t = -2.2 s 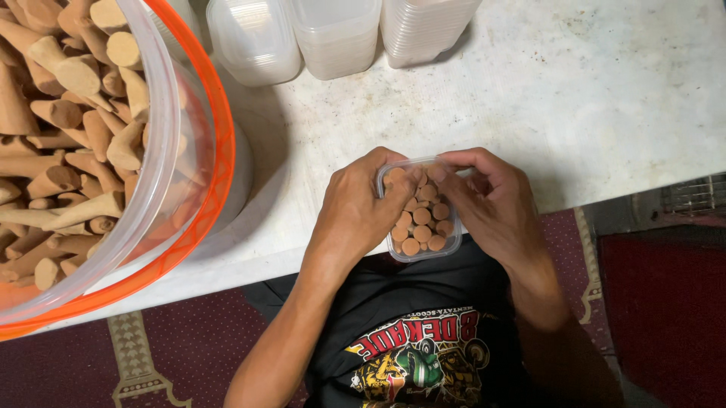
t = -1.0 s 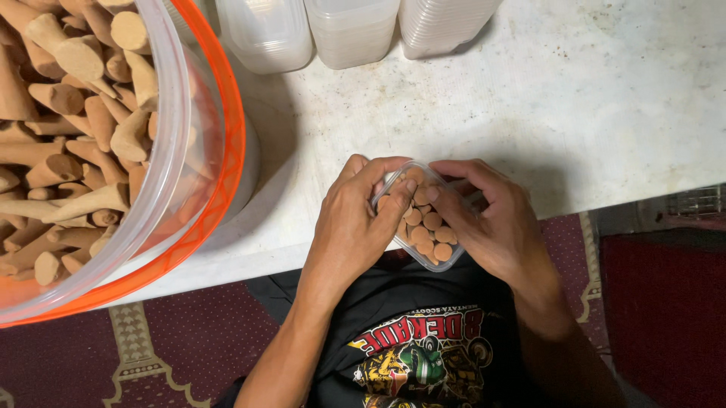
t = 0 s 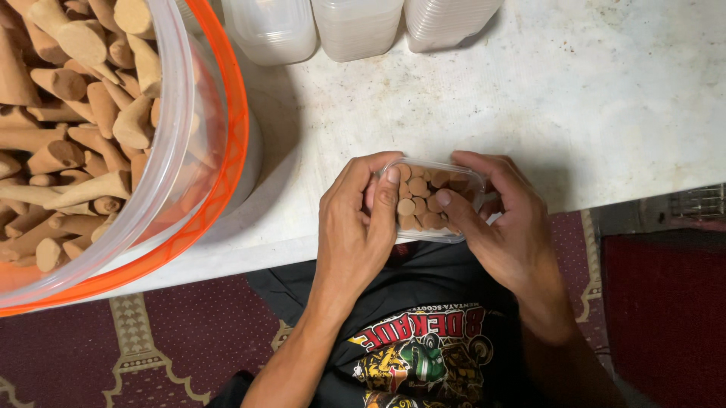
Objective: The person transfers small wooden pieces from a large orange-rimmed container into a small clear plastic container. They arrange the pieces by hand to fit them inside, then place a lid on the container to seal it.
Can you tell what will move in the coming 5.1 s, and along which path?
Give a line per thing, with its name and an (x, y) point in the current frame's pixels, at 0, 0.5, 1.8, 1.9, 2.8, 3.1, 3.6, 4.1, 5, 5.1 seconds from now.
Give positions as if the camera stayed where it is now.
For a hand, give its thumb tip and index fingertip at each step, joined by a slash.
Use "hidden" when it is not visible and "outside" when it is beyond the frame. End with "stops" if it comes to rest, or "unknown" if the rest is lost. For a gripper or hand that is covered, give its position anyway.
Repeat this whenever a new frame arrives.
small clear plastic container of wooden cones: (429, 201) (416, 186) (425, 192) (425, 192) (427, 193) (425, 190) (430, 191) (429, 204) (431, 198) (430, 198)
left hand: (391, 170)/(403, 157) (369, 170)/(382, 157) (412, 203)/(405, 170) (406, 195)/(398, 167) (411, 224)/(407, 171) (411, 223)/(399, 167) (427, 185)/(413, 149) (414, 193)/(412, 158) (430, 181)/(411, 150) (429, 186)/(415, 155)
right hand: (444, 193)/(459, 150) (465, 178)/(471, 146) (439, 216)/(458, 190) (423, 239)/(442, 215) (432, 234)/(433, 223) (432, 233)/(456, 191) (448, 225)/(445, 202) (497, 202)/(465, 178) (467, 200)/(473, 160) (462, 191)/(467, 160)

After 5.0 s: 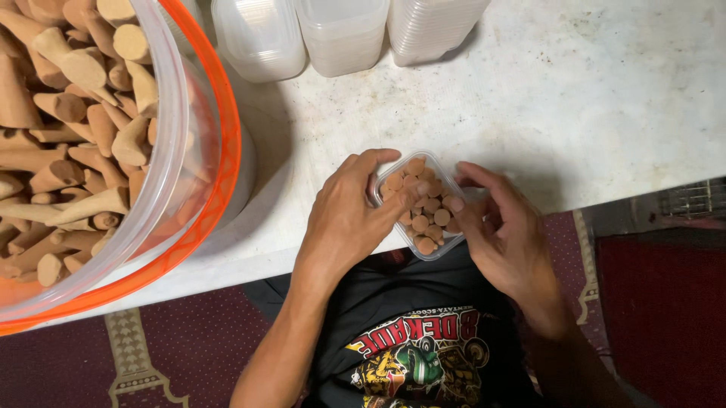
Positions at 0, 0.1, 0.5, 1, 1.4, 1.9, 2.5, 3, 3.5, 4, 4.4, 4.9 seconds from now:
small clear plastic container of wooden cones: (421, 205) (420, 205) (420, 207) (416, 203) (417, 202) (424, 197) (415, 179) (390, 176) (390, 176) (390, 176) (405, 192) (404, 182)
light tan wooden cone: hidden hidden hidden hidden hidden hidden hidden hidden hidden (291, 106) (443, 169) (454, 155)
left hand: (419, 189)/(400, 160) (418, 194)/(404, 165) (414, 213)/(412, 167) (401, 205)/(386, 164) (426, 205)/(397, 151) (413, 202)/(411, 154) (401, 183)/(384, 156) (126, 354)/(84, 319) outside (97, 191)/(93, 114) (391, 176)/(358, 151) (398, 176)/(364, 136)
right hand: (455, 206)/(460, 168) (451, 197)/(454, 168) (443, 202)/(445, 177) (463, 199)/(458, 179) (451, 193)/(430, 174) (427, 181)/(435, 149) (423, 163)/(425, 133) (250, 164)/(232, 159) (66, 58)/(92, 35) (288, 126)/(270, 72) (451, 169)/(457, 145) (457, 161)/(471, 131)

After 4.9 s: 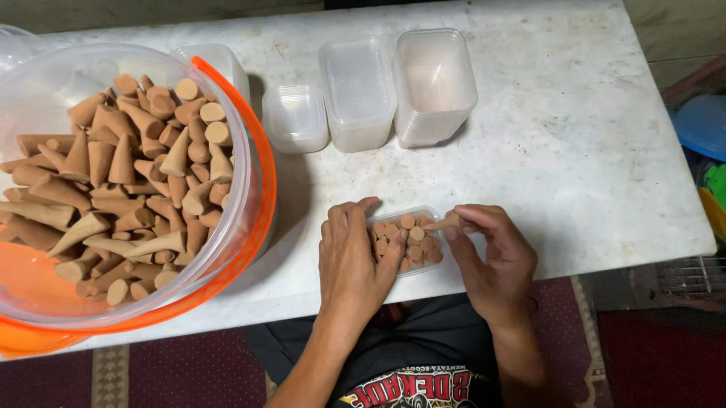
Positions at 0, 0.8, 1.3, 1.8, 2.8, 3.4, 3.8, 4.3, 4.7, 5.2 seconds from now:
small clear plastic container of wooden cones: (405, 241) (407, 250) (414, 261) (405, 255) (401, 253) (401, 260) (400, 261) (399, 260) (398, 258) (406, 255)
light tan wooden cone: (446, 222) (445, 232) (439, 254) (404, 238) (403, 235) (406, 243) (409, 247) (408, 244) (405, 237) (418, 240)
left hand: (400, 236)/(374, 201) (395, 245)/(388, 218) (399, 257)/(389, 228) (381, 252)/(380, 218) (363, 246)/(378, 231) (361, 254)/(373, 240) (360, 257)/(372, 244) (361, 257)/(371, 246) (360, 250)/(375, 236) (399, 238)/(406, 228)
right hand: (449, 227)/(459, 204) (452, 239)/(461, 223) (444, 262)/(461, 244) (410, 242)/(404, 236) (406, 243)/(404, 234) (408, 255)/(413, 242) (413, 261)/(409, 242) (414, 256)/(408, 237) (420, 263)/(407, 217) (426, 251)/(422, 235)

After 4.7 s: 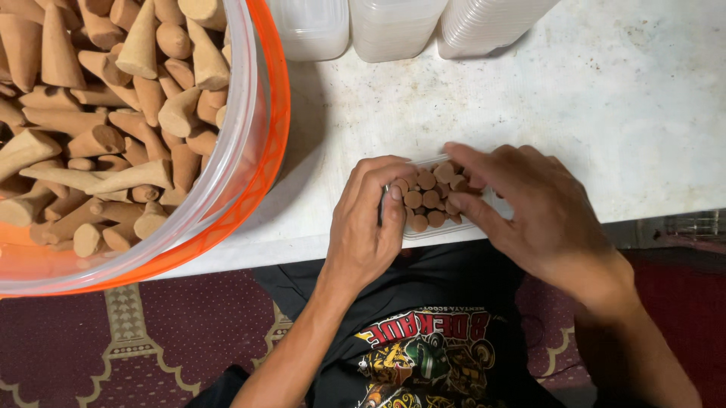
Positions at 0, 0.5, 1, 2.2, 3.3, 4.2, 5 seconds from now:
small clear plastic container of wooden cones: (437, 199) (444, 195) (443, 196) (454, 202) (446, 192) (449, 210) (442, 205)
light tan wooden cone: (445, 173) (456, 177) (445, 172) (487, 191) (511, 193) (522, 209) (459, 202)
left hand: (395, 190)/(410, 172) (441, 175)/(448, 163) (405, 175)/(422, 140) (444, 223)/(441, 171) (421, 218)/(425, 176) (401, 217)/(425, 209) (405, 217)/(439, 209)
right hand: (460, 205)/(450, 149) (464, 191)/(461, 171) (453, 192)/(450, 155) (502, 209)/(508, 189) (502, 199)/(512, 186) (504, 216)/(535, 200) (459, 213)/(463, 198)

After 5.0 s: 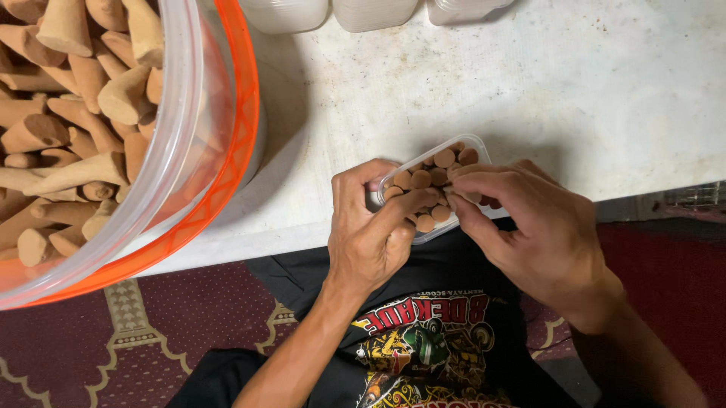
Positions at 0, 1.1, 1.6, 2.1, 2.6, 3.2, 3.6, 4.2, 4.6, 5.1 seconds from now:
left hand: (396, 203)/(431, 193) (419, 205)/(415, 169) (422, 207)/(416, 176) (422, 212)/(418, 178) (412, 205)/(440, 188) (404, 212)/(436, 194) (408, 201)/(420, 177) (425, 198)/(432, 172) (421, 206)/(432, 171) (416, 209)/(424, 167)
right hand: (453, 197)/(456, 180) (453, 203)/(451, 186) (459, 199)/(448, 170) (467, 200)/(441, 173) (470, 203)/(446, 175) (465, 210)/(445, 183) (467, 205)/(430, 188) (447, 197)/(461, 194) (455, 201)/(439, 188) (440, 203)/(447, 191)

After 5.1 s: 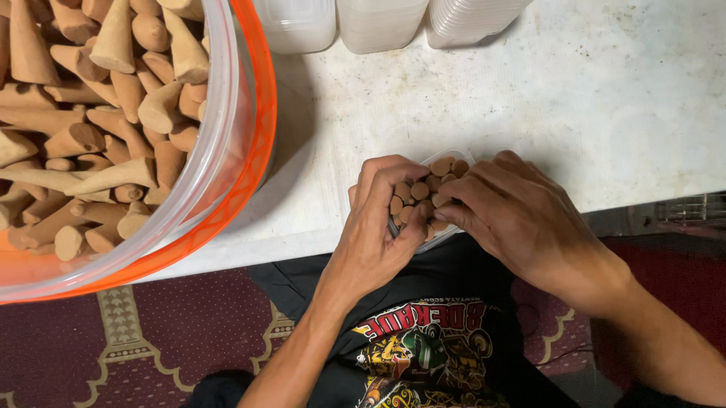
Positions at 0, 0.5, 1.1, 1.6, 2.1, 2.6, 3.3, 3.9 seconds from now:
small clear plastic container of wooden cones: (432, 198) (429, 199) (430, 203) (432, 201) (436, 196) (444, 200) (443, 200) (457, 185)
left hand: (418, 216)/(424, 176) (411, 224)/(425, 175) (415, 222)/(426, 176) (414, 221)/(427, 175) (419, 211)/(428, 174) (436, 210)/(438, 156) (437, 208)/(440, 168) (456, 184)/(453, 124)
right hand: (440, 210)/(446, 199) (444, 219)/(425, 193) (442, 220)/(435, 198) (455, 211)/(442, 205) (463, 213)/(454, 176) (466, 196)/(463, 159) (474, 196)/(481, 147) (426, 242)/(491, 145)

